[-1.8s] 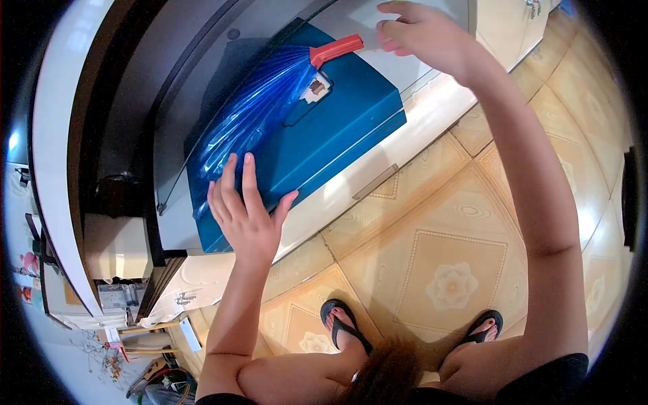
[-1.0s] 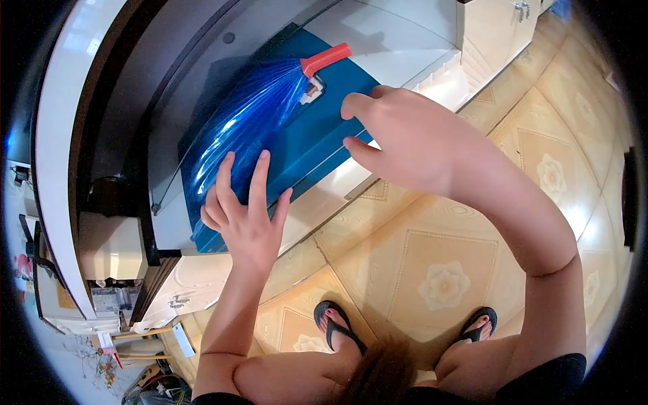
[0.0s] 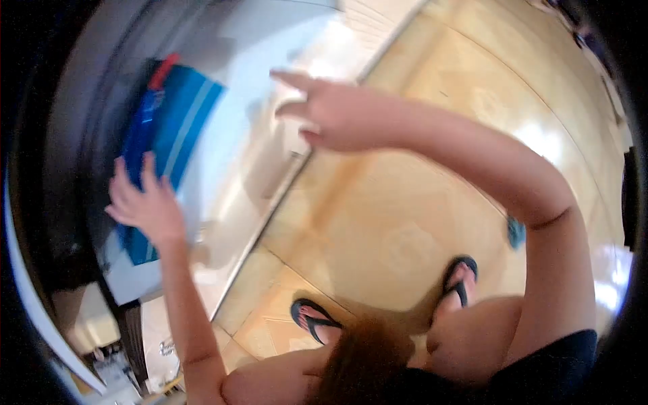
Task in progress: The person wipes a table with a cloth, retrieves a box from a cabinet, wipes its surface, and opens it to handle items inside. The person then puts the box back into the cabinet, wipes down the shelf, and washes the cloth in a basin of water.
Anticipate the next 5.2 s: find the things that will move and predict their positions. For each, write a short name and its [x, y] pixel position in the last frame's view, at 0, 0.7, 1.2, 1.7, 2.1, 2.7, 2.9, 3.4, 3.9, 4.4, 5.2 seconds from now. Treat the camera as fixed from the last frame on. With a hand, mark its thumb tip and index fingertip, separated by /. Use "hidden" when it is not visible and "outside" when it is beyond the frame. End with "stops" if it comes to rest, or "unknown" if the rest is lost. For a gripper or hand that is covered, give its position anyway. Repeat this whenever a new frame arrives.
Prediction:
blue box with a white stripe: [170, 147] [158, 160] stops
blue broom head with a red handle: [143, 124] [133, 147] stops
teal striped cloth: [515, 231] [518, 217] [438, 110] [221, 137] [245, 72] [225, 147] [254, 86] [231, 130] [267, 62] [263, 59] [252, 75]
left hand: [159, 179]/[147, 154] [379, 196]/[381, 191] [323, 195]/[329, 178] [217, 196]/[186, 162] [211, 206]/[187, 159] [221, 197]/[190, 157] [225, 199]/[203, 159] stops
right hand: [309, 129]/[284, 111] [512, 233]/[529, 219] [452, 130]/[447, 82] [226, 178]/[217, 149] [291, 67]/[283, 50] [231, 180]/[223, 165] [275, 76]/[273, 60] [229, 175]/[222, 147] [281, 57]/[282, 39] [278, 43]/[284, 41] [260, 48]/[255, 45]

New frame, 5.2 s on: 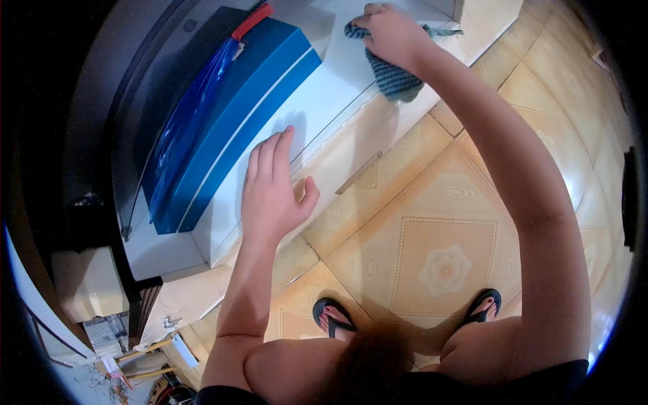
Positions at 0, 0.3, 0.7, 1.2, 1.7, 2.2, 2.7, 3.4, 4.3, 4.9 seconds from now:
teal striped cloth: [393, 61] [382, 44] [385, 42] [389, 45] [388, 53] stops
left hand: [302, 180]/[289, 131] [327, 152]/[312, 109] [370, 94]/[346, 61] [370, 94]/[346, 62] [374, 95]/[347, 66] [372, 95]/[345, 67] stops
right hand: [370, 33]/[361, 28] [362, 20]/[349, 16] [364, 19]/[347, 12] [363, 22]/[352, 19] [361, 27]/[352, 22] [362, 25]/[351, 20] [361, 27]/[348, 27] [363, 26]/[352, 16] [358, 34]/[348, 15] [362, 29]/[348, 19]

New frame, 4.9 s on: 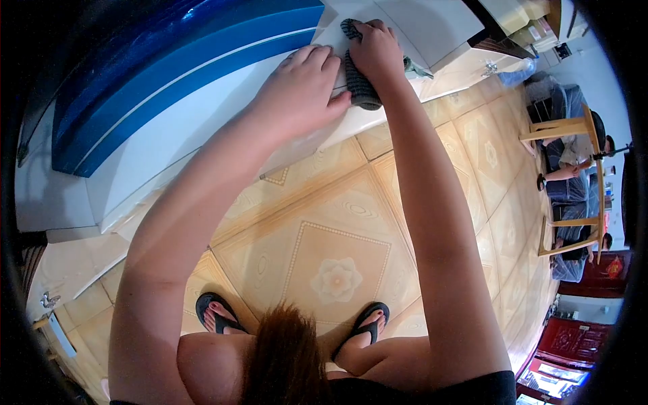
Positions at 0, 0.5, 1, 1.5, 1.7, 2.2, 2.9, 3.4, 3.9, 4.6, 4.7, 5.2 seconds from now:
teal striped cloth: [363, 70] [362, 71] [360, 71] [362, 70] [364, 73] [385, 56] [376, 55] [399, 106] [404, 159] [387, 196] [385, 193] [361, 191]
left hand: [343, 94]/[334, 59] [343, 96]/[333, 62] [342, 95]/[333, 60] [341, 94]/[333, 61] [342, 96]/[333, 62] [343, 90]/[335, 58] [346, 85]/[336, 52] [346, 90]/[330, 56] [362, 126]/[370, 96] [361, 199]/[365, 180] [363, 195]/[365, 177] [367, 192]/[368, 174]
right hand: [357, 39]/[350, 25] [353, 40]/[343, 28] [356, 41]/[347, 27] [356, 41]/[349, 24] [355, 45]/[346, 34] [367, 29]/[386, 21] [374, 30]/[376, 19] [410, 65]/[410, 68] [418, 143]/[408, 134] [413, 174]/[394, 164] [403, 177]/[391, 170] [379, 182]/[370, 170]

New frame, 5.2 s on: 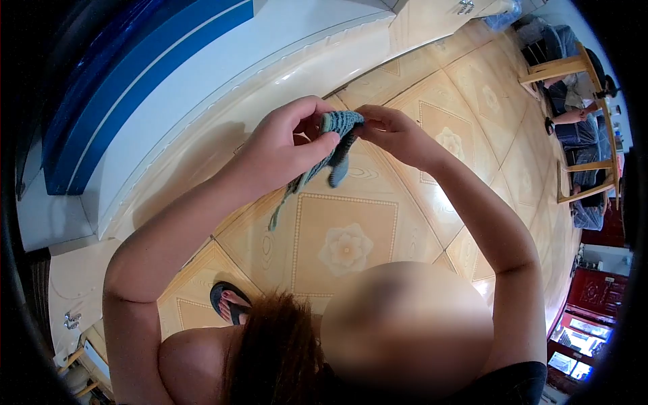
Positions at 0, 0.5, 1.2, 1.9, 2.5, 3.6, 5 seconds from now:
teal striped cloth: [335, 144] [335, 163] [318, 164] [300, 169] [342, 67] [120, 175] [203, 94]
left hand: [336, 141]/[336, 123] [327, 164]/[329, 145] [309, 151]/[308, 137] [293, 178]/[294, 150] [259, 174]/[278, 143] [109, 167]/[119, 202] [140, 143]/[128, 126]
right hand: [357, 132]/[346, 122] [342, 171]/[339, 163] [335, 179]/[332, 163] [320, 135]/[304, 150] [377, 24]/[371, 18] [100, 229]/[88, 205] [182, 91]/[171, 82]

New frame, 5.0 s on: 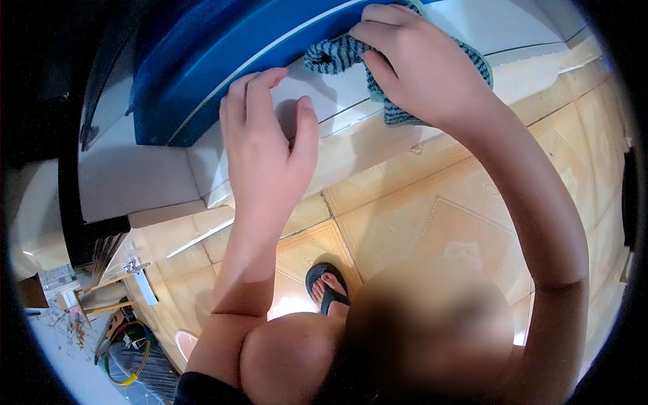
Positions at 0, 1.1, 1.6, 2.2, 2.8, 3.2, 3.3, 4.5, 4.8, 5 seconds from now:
teal striped cloth: [405, 69] [386, 83] [492, 58] [518, 59] [396, 85] [240, 154] [243, 156] [357, 162] [387, 153] [387, 157]
left hand: [301, 104]/[284, 77] [300, 110]/[283, 72] [304, 113]/[283, 75] [300, 110]/[284, 76] [301, 162]/[308, 133] [230, 269]/[229, 246] [230, 282]/[230, 261] [320, 195]/[335, 211] [342, 171]/[358, 199] [336, 173]/[350, 212]
right hand: [376, 54]/[359, 38] [382, 82]/[378, 66] [491, 52]/[496, 39] [521, 59]/[523, 42] [369, 123]/[364, 74] [214, 196]/[199, 162] [221, 195]/[203, 169] [357, 185]/[323, 187] [387, 191]/[356, 177] [385, 191]/[357, 177]

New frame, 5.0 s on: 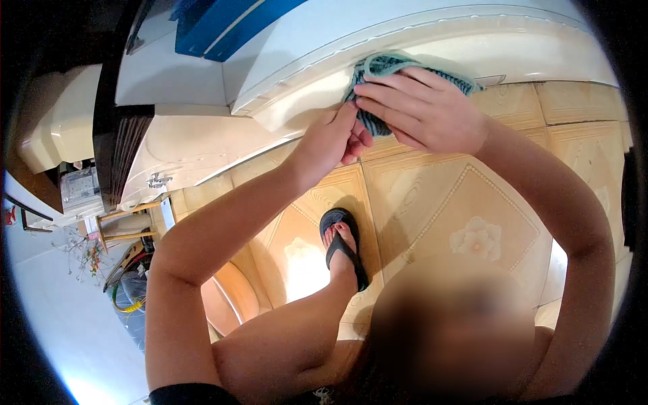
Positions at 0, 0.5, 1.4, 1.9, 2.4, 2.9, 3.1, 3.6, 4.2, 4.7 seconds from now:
teal striped cloth: [403, 89] [383, 98] [362, 99] [377, 103] [378, 104] [379, 105] [379, 105] [388, 97] [504, 66] [526, 79]
left hand: [353, 99]/[364, 143] [329, 101]/[346, 124] [327, 94]/[351, 124] [329, 88]/[351, 131] [329, 89]/[354, 130] [332, 88]/[359, 129] [333, 91]/[358, 129] [366, 118]/[381, 140] [497, 61]/[496, 93] [494, 63]/[487, 87]
right hand: [400, 124]/[370, 102] [358, 114]/[343, 96] [365, 115]/[347, 95] [386, 114]/[369, 101] [385, 114]/[368, 101] [386, 117]/[370, 102] [387, 115]/[369, 103] [384, 115]/[368, 102] [503, 69]/[492, 45] [513, 106]/[511, 63]

